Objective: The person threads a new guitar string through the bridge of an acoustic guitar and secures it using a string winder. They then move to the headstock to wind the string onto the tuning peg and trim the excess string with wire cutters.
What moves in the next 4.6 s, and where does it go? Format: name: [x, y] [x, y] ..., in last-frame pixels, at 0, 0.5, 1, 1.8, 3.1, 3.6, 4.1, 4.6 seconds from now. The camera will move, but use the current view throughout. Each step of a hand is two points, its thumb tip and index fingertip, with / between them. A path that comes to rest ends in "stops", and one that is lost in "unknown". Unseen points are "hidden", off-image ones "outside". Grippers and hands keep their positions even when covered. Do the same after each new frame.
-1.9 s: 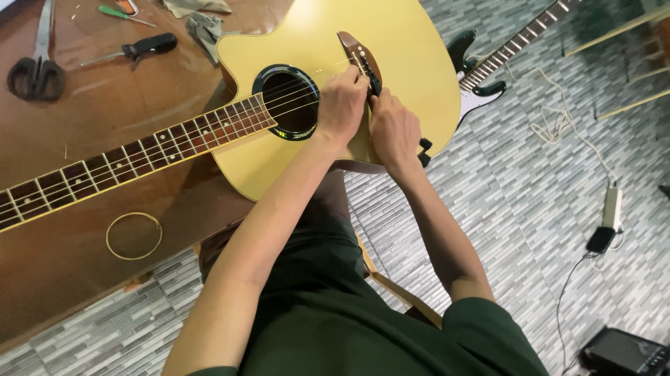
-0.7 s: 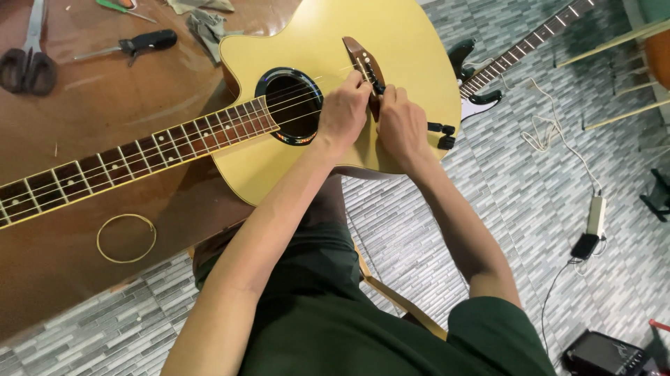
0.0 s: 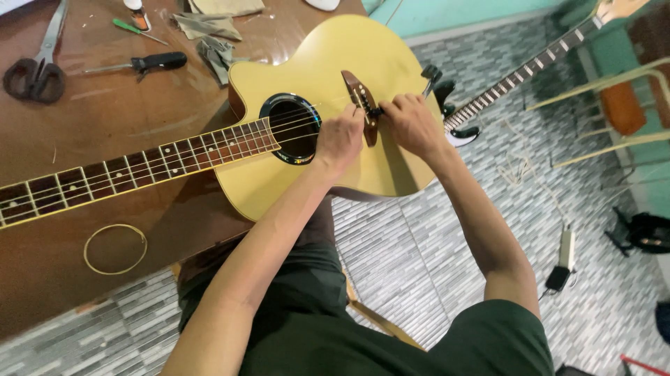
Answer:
black string winder with cutter: [409, 102] [404, 134] [396, 148] [406, 120] [236, 18] [247, 39] stops
long uncoiled bronze guitar string: [164, 170] [166, 165] [167, 166] [165, 165] [149, 172] [162, 170] [167, 166] [170, 169]
small black bridge pin: hidden hidden hidden hidden hidden [380, 115] [382, 112] [367, 110]
left hand: [349, 124]/[360, 117] [351, 125]/[360, 119] [353, 123]/[358, 121] [351, 125]/[357, 120] [341, 125]/[339, 134] [345, 131]/[350, 125] [349, 124]/[352, 126] [358, 110]/[358, 114]
right hand: [383, 115]/[383, 105] [374, 120]/[383, 123] [370, 118]/[378, 120] [375, 107]/[383, 109] [207, 35]/[200, 25] [369, 111]/[371, 105] [388, 108]/[385, 106] [372, 116]/[370, 110]

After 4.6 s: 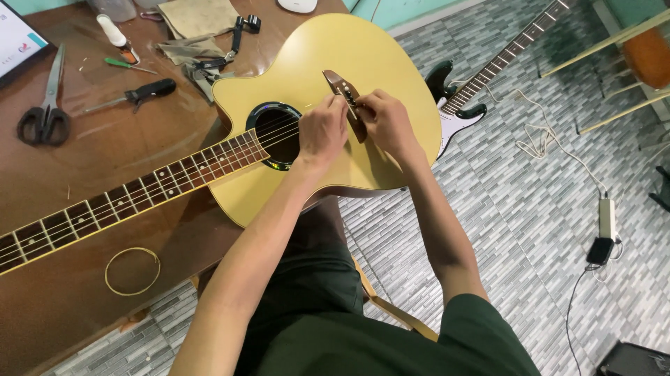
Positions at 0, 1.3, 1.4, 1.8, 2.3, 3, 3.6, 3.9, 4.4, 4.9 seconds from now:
long uncoiled bronze guitar string: [174, 188] [180, 209] [184, 223] [170, 203] [177, 219] stops
small black bridge pin: [354, 103] [372, 104] [370, 104] [364, 102] [361, 101] [359, 103] stops
right hand: [360, 108]/[357, 103] [373, 98]/[377, 91] [372, 100]/[376, 92] [364, 100]/[367, 94] [363, 100]/[360, 95] [366, 103]/[358, 97] [364, 102]/[362, 96] [365, 101]/[362, 98] [363, 107]/[357, 102] [362, 108]/[358, 104]

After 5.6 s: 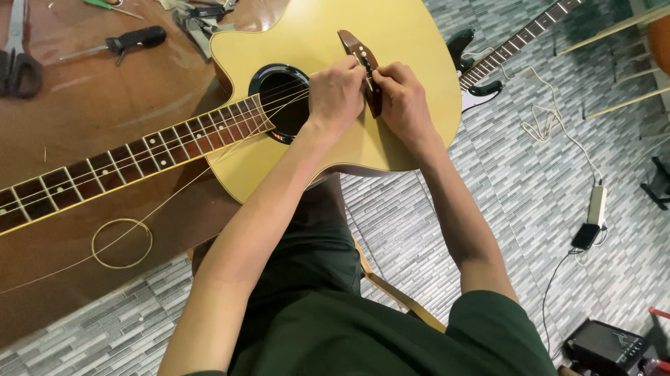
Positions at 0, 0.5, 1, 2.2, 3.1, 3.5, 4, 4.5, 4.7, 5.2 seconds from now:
black string winder with cutter: [225, 7] [225, 7] [225, 7] [225, 7] outside [434, 79] [411, 113] [399, 116] [400, 116] [408, 107]
long uncoiled bronze guitar string: [164, 203] [166, 203] [172, 197] [172, 198] [189, 193] [166, 202] stops
left hand: [355, 78]/[352, 89] [361, 77]/[355, 87] [355, 87]/[359, 84] [357, 84]/[360, 81] [369, 101]/[373, 106] [366, 88]/[365, 86] [363, 81]/[368, 78] [361, 85]/[359, 91] [364, 86]/[357, 92] [361, 84]/[362, 87]
right hand: [378, 79]/[373, 75] [373, 77]/[372, 70] [371, 77]/[374, 73] [380, 76]/[380, 69] outside [392, 63]/[400, 56] [386, 102]/[389, 92] [375, 97]/[383, 95] [375, 96]/[385, 95] [382, 99]/[390, 97]

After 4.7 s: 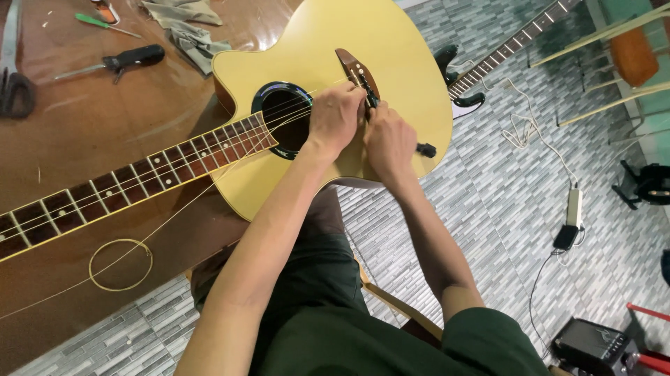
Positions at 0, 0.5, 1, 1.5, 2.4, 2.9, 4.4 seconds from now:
black string winder with cutter: [395, 131] [402, 122] [412, 93] [411, 72] [411, 78] [409, 78] [400, 109]
long uncoiled bronze guitar string: [170, 217] [167, 219] [169, 218] [174, 209] [171, 211] [171, 209] [273, 222]
left hand: [361, 103]/[355, 109] [358, 101]/[359, 104] [359, 102]/[358, 100] [358, 95]/[354, 103] [357, 99]/[358, 100] [360, 95]/[355, 103] [385, 119]/[382, 102]
right hand: [372, 112]/[381, 111] [378, 115]/[386, 113] [381, 101]/[386, 96] [380, 89]/[382, 86] [377, 95]/[379, 85] [381, 93]/[379, 89] [403, 86]/[398, 81]

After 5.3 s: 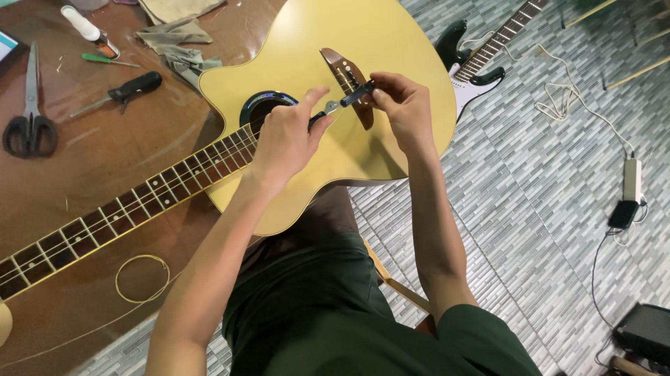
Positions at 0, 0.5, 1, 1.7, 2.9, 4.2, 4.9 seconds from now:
black string winder with cutter: [327, 110] [313, 109] [317, 102] [330, 101] [330, 115] [76, 163] [85, 160]
small black bridge pin: hidden hidden [359, 88] [361, 89] [376, 63] [192, 115] [192, 115]
left hand: [325, 118]/[325, 95] [303, 105]/[301, 121] [310, 94]/[310, 122] [320, 98]/[310, 122] [321, 112]/[323, 137] [73, 172]/[44, 182] [69, 154]/[66, 151]
right hand: [373, 91]/[373, 76] [370, 88]/[367, 86] [381, 87]/[374, 88] [374, 90]/[369, 86] [380, 57]/[378, 62] [136, 72]/[142, 88] [182, 65]/[173, 67]

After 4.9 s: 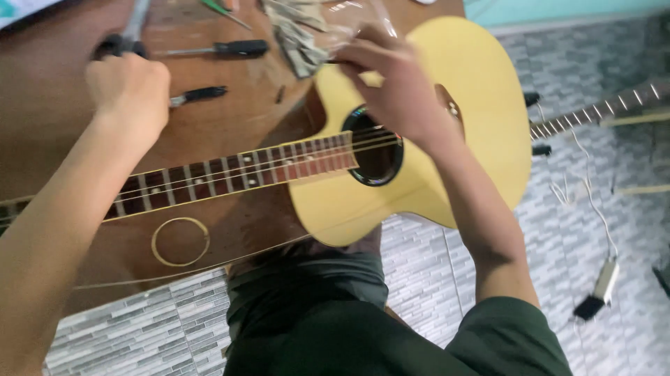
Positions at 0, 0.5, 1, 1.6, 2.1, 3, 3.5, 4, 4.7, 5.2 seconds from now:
long uncoiled bronze guitar string: [256, 252] [263, 249] [256, 239] [255, 232] [256, 228] [252, 214] [252, 225] [250, 224] [264, 210] [256, 209]
small black bridge pin: [333, 62] [471, 137] [465, 131] [470, 134] [468, 134] [463, 132] [458, 135] [462, 134] [478, 158] [469, 135]
left hand: [164, 94]/[158, 88] [413, 190]/[415, 173] [408, 163]/[408, 160] [407, 148]/[404, 150] [410, 147]/[405, 149] [400, 157]/[403, 156] [398, 181]/[407, 172] [405, 175]/[408, 172] [456, 145]/[449, 153] [434, 159]/[430, 162]
right hand: [344, 63]/[335, 61] [475, 140]/[482, 133] [470, 138]/[465, 132] [476, 139]/[470, 136] [469, 139]/[472, 130] [464, 133]/[470, 132] [461, 134]/[470, 140] [465, 135]/[470, 135] [486, 151]/[486, 150] [472, 135]/[470, 137]

